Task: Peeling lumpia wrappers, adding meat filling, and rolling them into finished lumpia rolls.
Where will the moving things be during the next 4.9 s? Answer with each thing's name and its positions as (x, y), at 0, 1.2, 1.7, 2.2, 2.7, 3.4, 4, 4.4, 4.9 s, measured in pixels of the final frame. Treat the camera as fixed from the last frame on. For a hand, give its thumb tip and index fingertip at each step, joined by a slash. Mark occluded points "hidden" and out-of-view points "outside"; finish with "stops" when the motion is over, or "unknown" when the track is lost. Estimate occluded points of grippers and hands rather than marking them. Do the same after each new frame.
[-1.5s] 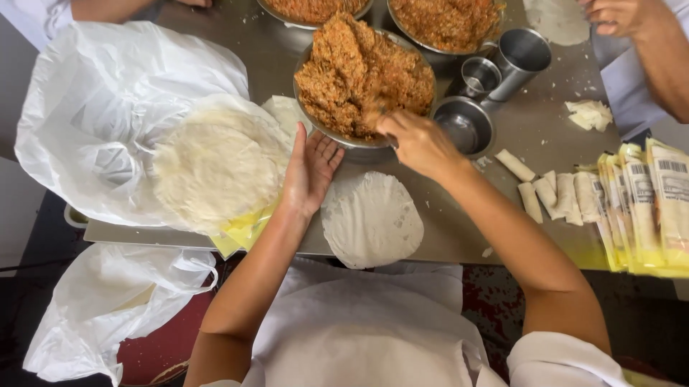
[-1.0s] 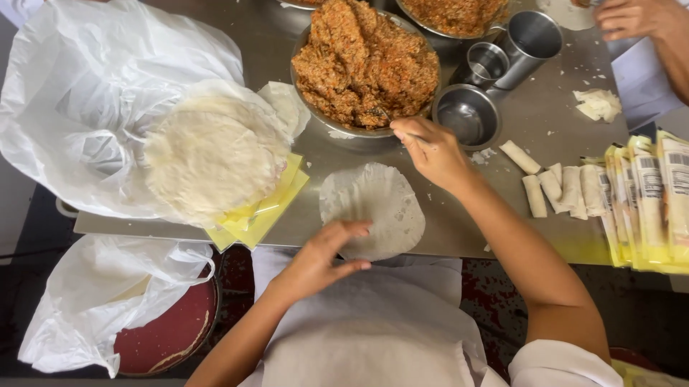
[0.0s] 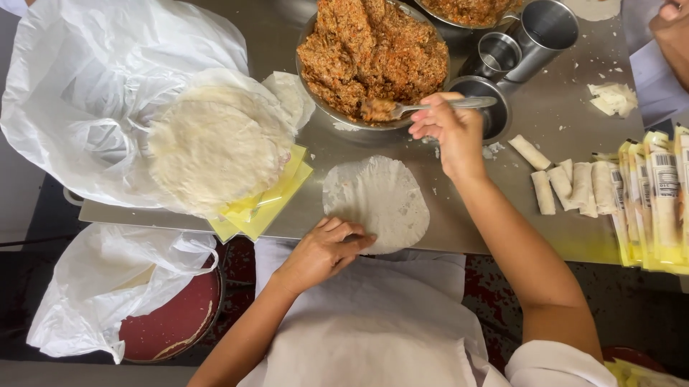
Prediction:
metal fork: (439, 105) (468, 112) (476, 141) (426, 204) (422, 173) (365, 114) stops
lumpia wrapper / roll: (376, 204) (376, 204) (376, 204) (376, 204) (376, 204) (375, 186) (374, 189) (363, 188) (379, 184)
left hand: (358, 246)/(369, 244) (359, 245)/(354, 251) (361, 246)/(356, 250) (362, 246)/(359, 249) (362, 246)/(358, 249) (364, 189)/(364, 186) (349, 219)/(353, 212) (337, 220)/(335, 221) (382, 209)/(387, 200)
right hand: (434, 100)/(423, 103) (470, 109)/(460, 109) (480, 132)/(467, 135) (438, 195)/(428, 199) (427, 166)/(416, 167) (384, 203)/(380, 186) (414, 218)/(405, 200) (389, 212)/(381, 207) (395, 213)/(386, 190)

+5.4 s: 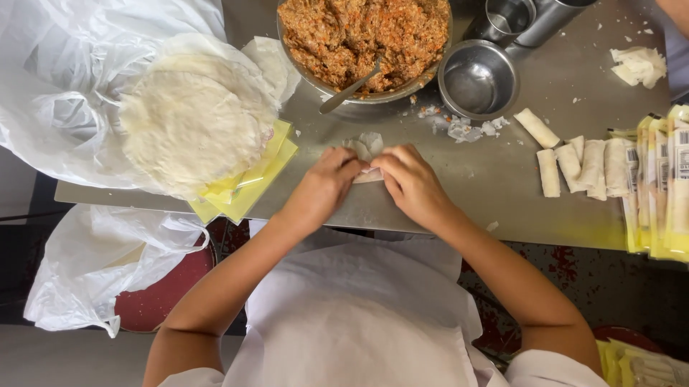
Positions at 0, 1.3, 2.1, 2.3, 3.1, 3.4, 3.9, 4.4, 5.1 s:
lumpia wrapper / roll: (366, 161) (364, 131) (384, 158) (551, 142) (564, 157) stops
yellow chicken lumpia plastic pouch: hidden hidden (249, 180) (249, 180) (226, 177) (210, 192) (167, 197) (343, 175) (381, 177)
left hand: (358, 171)/(364, 170) (352, 142)/(362, 127) (324, 175)/(331, 160) (182, 212)/(179, 203) (198, 208)/(211, 221) (179, 224)/(197, 237) (211, 264)/(209, 262) (324, 285)/(314, 279) (370, 244)/(378, 235)
right hand: (381, 171)/(370, 166) (369, 142)/(368, 129) (402, 168)/(392, 144) (543, 159)/(557, 134) (221, 168)/(201, 161) (209, 193)/(180, 183) (283, 187)/(261, 190) (352, 223)/(361, 229) (452, 274)/(437, 258)

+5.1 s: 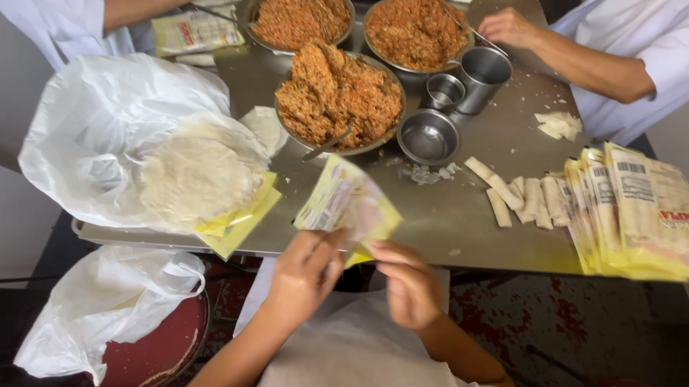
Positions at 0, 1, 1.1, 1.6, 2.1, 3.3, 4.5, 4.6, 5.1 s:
lumpia wrapper / roll: (504, 191) (504, 191) (504, 191) (506, 187) (423, 216) (409, 234) (423, 247) (419, 245) (414, 244)
yellow chicken lumpia plastic pouch: (347, 206) (351, 259) (324, 251) (289, 221) (282, 219) stops
bunch of lumpia rolls: (508, 200) (508, 200) (508, 200) (508, 200) (504, 199) (414, 230) (434, 232) (433, 230) (426, 229)
left hand: (335, 254)/(341, 244) (304, 232)/(307, 220) (272, 221)/(277, 216) (275, 195)/(266, 182) (432, 216)/(433, 207) (411, 194)/(417, 184) (432, 206)/(432, 192) (428, 204)/(427, 189) (421, 201)/(421, 183)
right hand: (400, 272)/(389, 261) (345, 248)/(322, 237) (349, 250)/(330, 236) (503, 192)/(512, 184) (488, 209)/(505, 200) (480, 186)/(483, 167) (454, 224)/(453, 200) (461, 219)/(453, 198) (483, 217)/(485, 198)

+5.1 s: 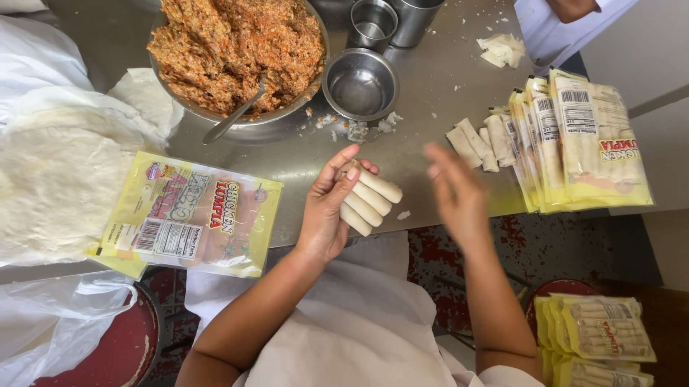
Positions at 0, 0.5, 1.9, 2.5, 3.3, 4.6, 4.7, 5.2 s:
yellow chicken lumpia plastic pouch: (194, 216) (194, 216) (186, 213) (215, 219) (284, 206) (313, 204) (316, 200) (320, 201)
bunch of lumpia rolls: (367, 198) (367, 202) (323, 216) (290, 236) (308, 223) (297, 192) (292, 186) (292, 186)
single lumpia roll: (475, 141) (475, 141) (475, 141) (475, 141) (475, 141) (475, 141) (475, 141) (456, 143)
left hand: (356, 171)/(354, 147) (360, 176)/(362, 158) (257, 236)/(253, 233) (276, 258)/(274, 262) (334, 282)/(331, 285) (328, 228)/(306, 175) (329, 228)/(308, 175) (356, 229)/(333, 175)
right hand: (428, 175)/(428, 154) (432, 173)/(436, 151) (323, 246)/(355, 197) (289, 275)/(299, 218) (318, 253)/(339, 207) (355, 240)/(331, 206) (398, 221)/(375, 197) (459, 162)/(461, 153)

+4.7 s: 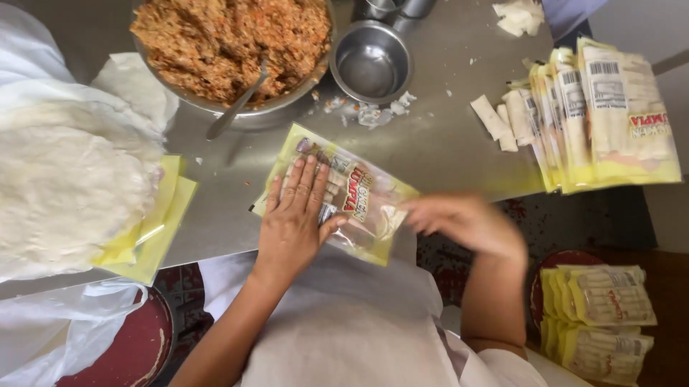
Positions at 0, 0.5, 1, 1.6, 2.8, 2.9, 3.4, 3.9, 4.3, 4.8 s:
yellow chicken lumpia plastic pouch: (336, 196) (341, 197) (325, 196) (332, 188) (345, 193) (348, 192) (344, 192) (475, 199) (455, 133) (461, 131)
bunch of lumpia rolls: (318, 185) (318, 185) (318, 185) (318, 185) (318, 185) (318, 185) (311, 176) (448, 182) (444, 109) (450, 106)
single lumpia roll: (489, 117) (476, 126) (425, 233) hidden (318, 159) (320, 159) (316, 156) hidden hidden hidden
left hand: (349, 223)/(325, 169) (380, 225)/(354, 169) (411, 206)/(410, 215) (418, 197)/(420, 211) (304, 189)/(287, 158) (304, 189)/(284, 157) (305, 191)/(289, 163) (282, 205)/(276, 172) (164, 205)/(150, 182) (80, 187)/(92, 181)
right hand: (422, 213)/(398, 189) (479, 145)/(482, 136) (419, 245)/(419, 219) (382, 209)/(378, 199) (364, 202)/(351, 172) (373, 196)/(356, 180) (332, 211)/(331, 189) (483, 229)/(493, 218) (455, 188)/(453, 169) (321, 212)/(304, 202)

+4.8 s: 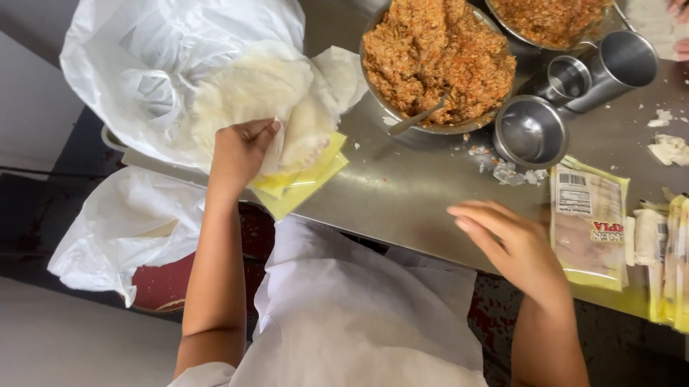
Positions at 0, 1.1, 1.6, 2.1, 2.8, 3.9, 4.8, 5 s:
metal fork: (418, 116) (418, 116) (418, 116) (418, 116) (486, 133) (478, 207) (426, 107) (426, 107)
thin round lumpia wrapper: (282, 124) (426, 182) (409, 199) (414, 203) (414, 203) (414, 203) (423, 180) (419, 186)
left hand: (274, 125)/(279, 124) (400, 215)/(416, 210) (402, 236)/(413, 231) (401, 240)/(416, 230) (398, 236)/(411, 232) (399, 243)/(397, 245) (417, 182)/(414, 179) (413, 221)/(412, 216)
right hand: (464, 227)/(450, 213) (497, 203)/(482, 179) (417, 194)/(423, 152) (394, 152)/(398, 128) (466, 123)/(455, 123) (466, 206)/(456, 210) (426, 205)/(422, 194) (428, 231)/(426, 214)

